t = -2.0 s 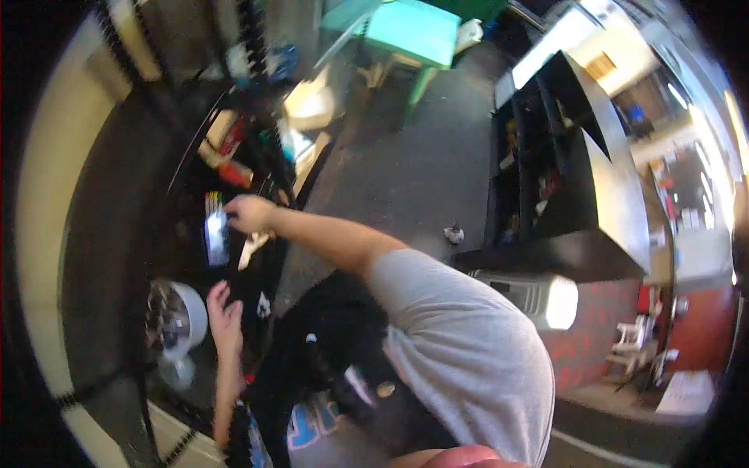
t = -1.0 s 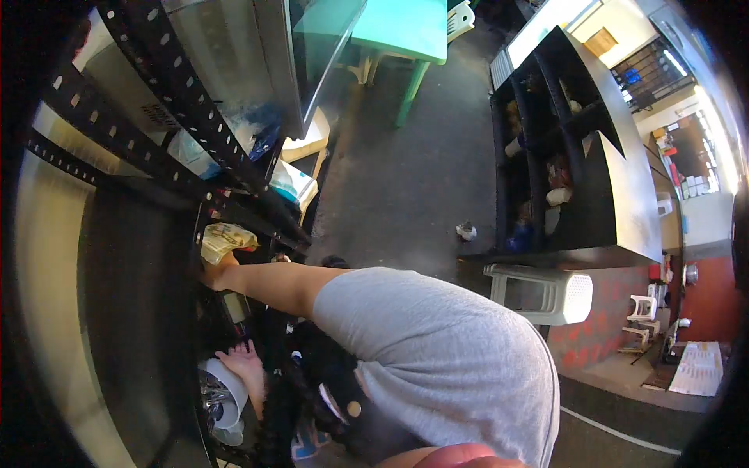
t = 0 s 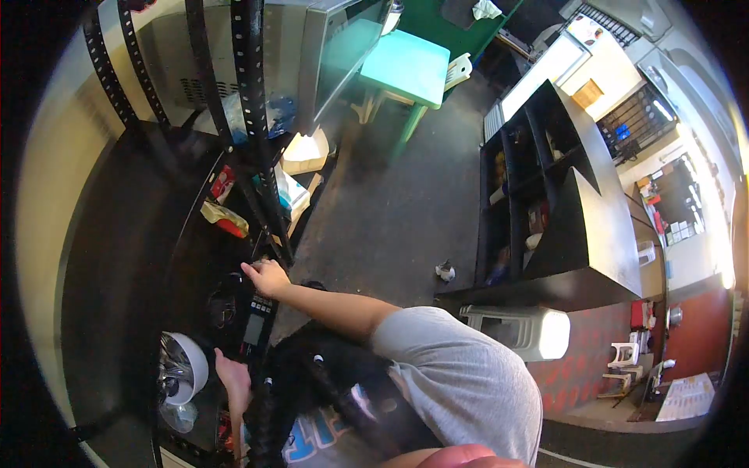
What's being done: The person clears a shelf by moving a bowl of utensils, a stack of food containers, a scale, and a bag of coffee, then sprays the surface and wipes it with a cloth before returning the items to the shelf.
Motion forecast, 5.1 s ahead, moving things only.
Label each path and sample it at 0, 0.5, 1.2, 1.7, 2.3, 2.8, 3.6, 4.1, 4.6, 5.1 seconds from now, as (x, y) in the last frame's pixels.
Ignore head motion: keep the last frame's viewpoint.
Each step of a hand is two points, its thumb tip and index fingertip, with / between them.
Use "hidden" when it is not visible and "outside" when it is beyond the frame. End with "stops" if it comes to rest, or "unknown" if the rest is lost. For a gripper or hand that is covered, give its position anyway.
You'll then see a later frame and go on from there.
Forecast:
black digital scale: (236, 316) (262, 320) (328, 265) (272, 274) (117, 204) (124, 200) (131, 199) stops
white bowl of utensils: (181, 367) (181, 367) (181, 367) (181, 367) (181, 367) (181, 367) (181, 367) (177, 368) (229, 418) outside
left hand: (215, 342)/(229, 336) (235, 350)/(243, 342) (307, 320)/(298, 303) (235, 366)/(246, 346) (75, 254)/(92, 261) (91, 248)/(107, 265) (171, 418)/(160, 383) (182, 381)/(185, 406) (251, 446)/(237, 428) outside
right hand: (244, 263)/(251, 266) (290, 273)/(295, 282) (390, 215)/(372, 222) (341, 172)/(322, 173) (146, 122)/(165, 139) (146, 119)/(167, 134) (280, 266)/(269, 266) (289, 288)/(278, 292) (273, 354)/(243, 355) (273, 413)/(235, 416)

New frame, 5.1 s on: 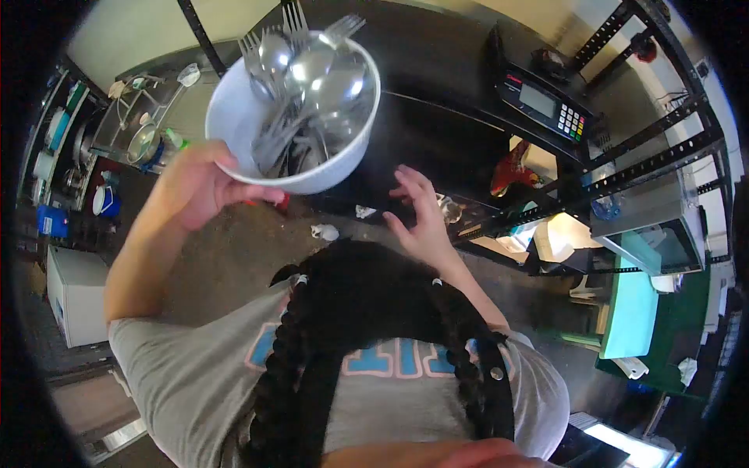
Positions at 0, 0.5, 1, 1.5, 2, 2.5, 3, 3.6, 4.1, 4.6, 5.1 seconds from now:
white bowl of utensils: (295, 111) (435, 26) (457, 35) (442, 14) stops
red Nescafe Gold coffee bag: (508, 172) (508, 172) (508, 178) (498, 173) (450, 216) (466, 222) (474, 217) (487, 254) (513, 234) (577, 217) (542, 209)
small clear plastic tub: (320, 119) (320, 119) (320, 119) (318, 115) (320, 120) (315, 151) (302, 17) (322, 10) (331, 13) stops
left hand: (232, 152)/(266, 137) (399, 8)/(408, 15) (426, 1)/(430, 8) (313, 94)/(322, 89) (324, 129)/(313, 108) (282, 157)/(271, 144) (285, 26)/(271, 18) (307, 21)/outside (474, 232)/(498, 193) (526, 93)/(528, 57) (312, 14)/(308, 8)
right hand: (391, 212)/(399, 170) (461, 240)/(473, 208) (501, 203)/(522, 180) (508, 175)/(510, 177) (465, 212)/(468, 207) (479, 217)/(480, 214) (494, 228)/(493, 223) (516, 270)/(514, 262) (549, 256)/(551, 245) (584, 250)/(588, 243) (568, 227)/(565, 218)

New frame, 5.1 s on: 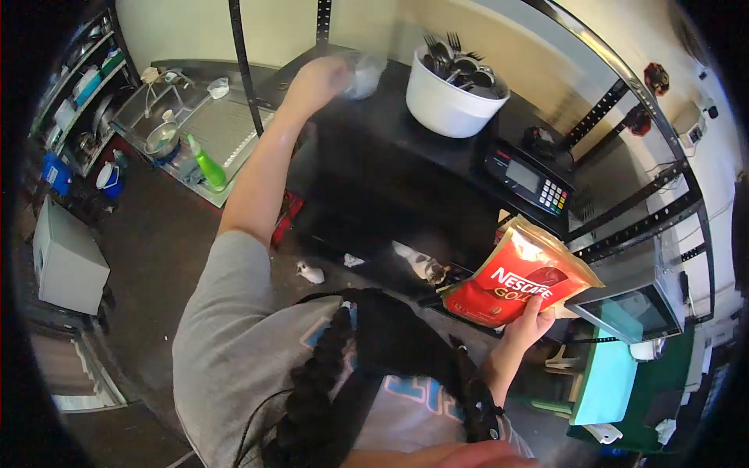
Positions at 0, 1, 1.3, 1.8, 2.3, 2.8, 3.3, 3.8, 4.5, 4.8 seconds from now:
white bowl of utensils: (455, 90) (463, 98) (454, 93) (377, 58) (371, 57) stops
red Nescafe Gold coffee bag: (518, 277) (447, 251) (475, 259) (483, 259) (504, 266) (612, 228) (607, 210) (605, 188) (606, 168) (610, 151)
small clear plastic tub: (360, 75) (318, 53) stops
left hand: (345, 71)/(343, 65) (420, 100)/(430, 66) (423, 94)/(424, 65) (367, 63)/(357, 40) (380, 61)/(376, 32) (512, 110)/(496, 108) (510, 113)/(499, 115) (501, 107)/(494, 109) (499, 104)/(486, 104) (518, 104)/(505, 81)
right hand: (536, 293)/(535, 284) (463, 267)/(463, 262) (492, 274)/(490, 269) (494, 273)/(496, 268) (518, 283)/(517, 278) (609, 254)/(610, 248) (616, 231)/(631, 225) (614, 202)/(636, 186) (598, 182)/(598, 180) (609, 176)/(610, 178)

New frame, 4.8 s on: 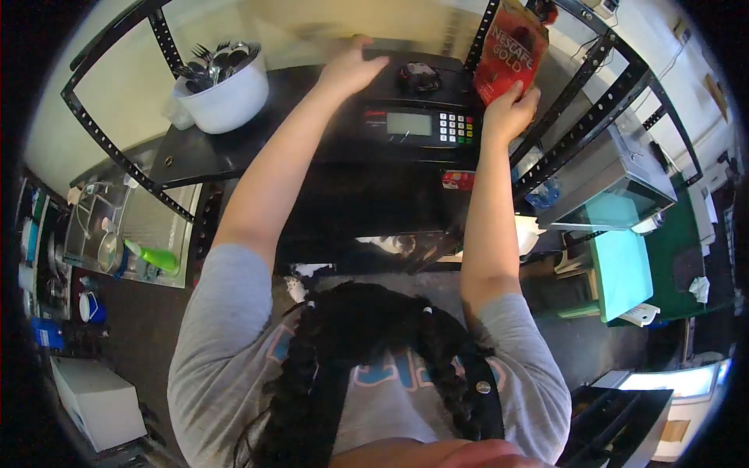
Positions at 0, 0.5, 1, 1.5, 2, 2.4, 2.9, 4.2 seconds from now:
red Nescafe Gold coffee bag: (510, 53) (509, 68) (492, 62) (502, 65) (498, 70) stops
left hand: (383, 54)/(362, 37) (379, 92)/(347, 65) (371, 126)/(351, 73) (372, 130)/(351, 72) (372, 132)/(345, 74) (372, 132)/(345, 81) (390, 141)/(359, 85) (294, 223)/(297, 206)
right hand: (521, 81)/(523, 82) (491, 91)/(504, 91) (480, 93)/(491, 92) (484, 100)/(497, 96) (465, 152)/(490, 129) (450, 262)/(450, 249) (455, 278)/(454, 270) (510, 259)/(502, 259)

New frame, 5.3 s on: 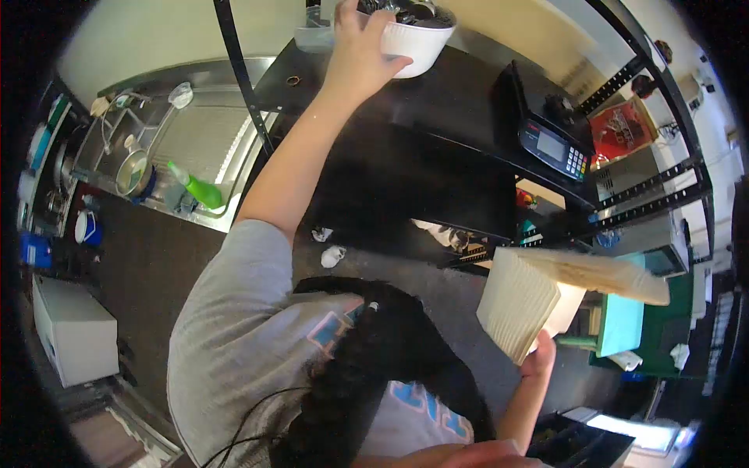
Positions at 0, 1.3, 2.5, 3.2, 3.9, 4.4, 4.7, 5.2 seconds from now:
white bowl of utensils: (408, 37) (375, 27) (379, 22) (353, 16) stops
small clear plastic tub: (314, 34) (314, 34) (314, 34) (308, 27) (311, 24) (311, 26) (312, 24) (304, 21)
stack of cream paper food containers: (541, 298) (479, 109) (489, 81) (479, 66) (474, 65) (474, 63) stops
left hand: (406, 60)/(394, 13) (378, 53)/(358, 4) (381, 54)/(364, 6) (310, 30)/(302, 5) (310, 34)/(312, 23) (313, 39)/(316, 24) (309, 36)/(310, 26) (301, 37)/(301, 26)
right hand: (535, 324)/(528, 310) (542, 140)/(521, 141) (518, 119)/(527, 96) (490, 117)/(503, 71) (477, 96)/(489, 71) (482, 96)/(492, 71) (478, 88)/(490, 66) (486, 86)/(495, 67)

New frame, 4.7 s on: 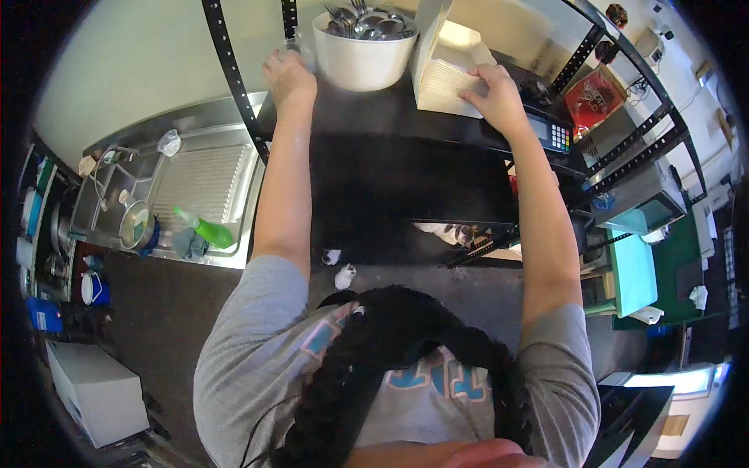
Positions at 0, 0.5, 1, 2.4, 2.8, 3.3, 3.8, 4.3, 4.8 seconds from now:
white bowl of utensils: (364, 47) (364, 47) (364, 47) (355, 48) (386, 44) (348, 47) (349, 47) (338, 55) (338, 55)
small clear plastic tub: (296, 54) (287, 51) (282, 54) (526, 219) (517, 218) (525, 229) (511, 230) (519, 233) (517, 234)
stack of cream paper food containers: (452, 68) (451, 67) (448, 62) (452, 65) (452, 65) (452, 65) (452, 65) (453, 61) (430, 69)
left hand: (300, 65)/(299, 56) (293, 67)/(290, 58) (290, 67)/(285, 56) (353, 56)/(328, 36) (420, 73)/(415, 43) (355, 56)/(325, 35) (365, 52)/(333, 23) (464, 89)/(464, 65) (429, 87)/(437, 63)
right hand: (464, 90)/(471, 69) (471, 88)/(475, 69) (464, 83)/(467, 63) (521, 241)/(538, 210) (512, 242)/(529, 209) (520, 250)/(536, 217) (508, 252)/(526, 217) (513, 254)/(531, 224) (513, 254)/(529, 224)

